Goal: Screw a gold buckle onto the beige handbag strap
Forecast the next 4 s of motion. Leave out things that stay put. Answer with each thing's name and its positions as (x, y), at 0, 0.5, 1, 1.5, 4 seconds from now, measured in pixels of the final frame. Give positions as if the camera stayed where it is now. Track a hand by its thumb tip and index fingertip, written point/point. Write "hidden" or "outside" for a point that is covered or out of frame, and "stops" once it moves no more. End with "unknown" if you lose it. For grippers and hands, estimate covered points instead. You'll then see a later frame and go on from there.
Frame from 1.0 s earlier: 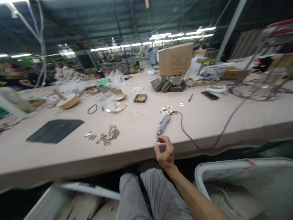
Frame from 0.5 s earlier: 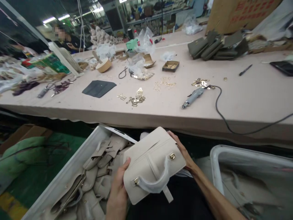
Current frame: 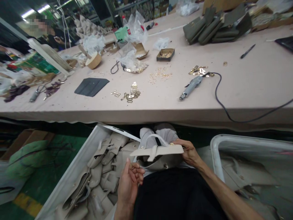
beige handbag: (158, 157) (165, 163) (169, 158) (171, 149) hidden
left hand: (132, 158)/(139, 167) (160, 154)/(155, 151) (171, 150)/(167, 148) (150, 131)/(148, 130) unknown
right hand: (174, 148)/(172, 147) (176, 154)/(175, 154) (176, 148)/(176, 149) (177, 142)/(174, 142) (196, 98)/(196, 96)

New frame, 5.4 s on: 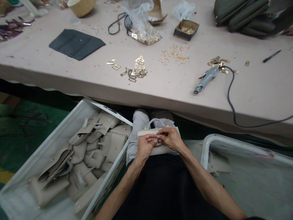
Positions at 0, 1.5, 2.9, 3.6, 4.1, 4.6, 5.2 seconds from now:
beige handbag: (158, 142) (159, 142) (160, 142) (161, 146) (162, 147) (162, 145) (166, 149)
gold buckle: (159, 142) (160, 143) (160, 143) (162, 142) (163, 142) (164, 141) (166, 140)
left hand: (160, 140)/(159, 137) (160, 141)/(159, 138) (160, 140)/(160, 137) (161, 140)/(161, 143) (162, 140)/(162, 144) (162, 140)/(162, 139) (168, 139)/(167, 139)
right hand: (158, 136)/(157, 136) (157, 137)/(158, 138) (161, 143)/(159, 143) (163, 139)/(161, 141) (162, 137)/(163, 141) (162, 135)/(163, 139) (166, 133)/(167, 138)

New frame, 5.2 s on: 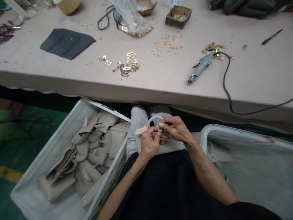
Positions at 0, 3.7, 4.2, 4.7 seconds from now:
beige handbag: (160, 141) hidden hidden (150, 145)
gold buckle backplate: hidden (134, 63) (143, 90) (152, 115)
right hand: (159, 125)/(161, 130) (137, 65)/(136, 62) unknown

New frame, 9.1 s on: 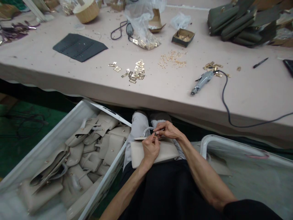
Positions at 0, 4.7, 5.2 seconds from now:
grey electric screwdriver: (203, 82) (213, 64) (212, 63)
right hand: (156, 134)/(153, 132) (215, 54)/(215, 58) (215, 54)/(215, 60)

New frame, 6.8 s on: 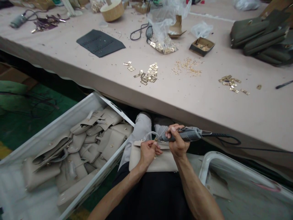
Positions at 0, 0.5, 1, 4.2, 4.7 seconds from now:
grey electric screwdriver: (180, 135) (178, 135) (175, 136) (228, 79) (228, 79)

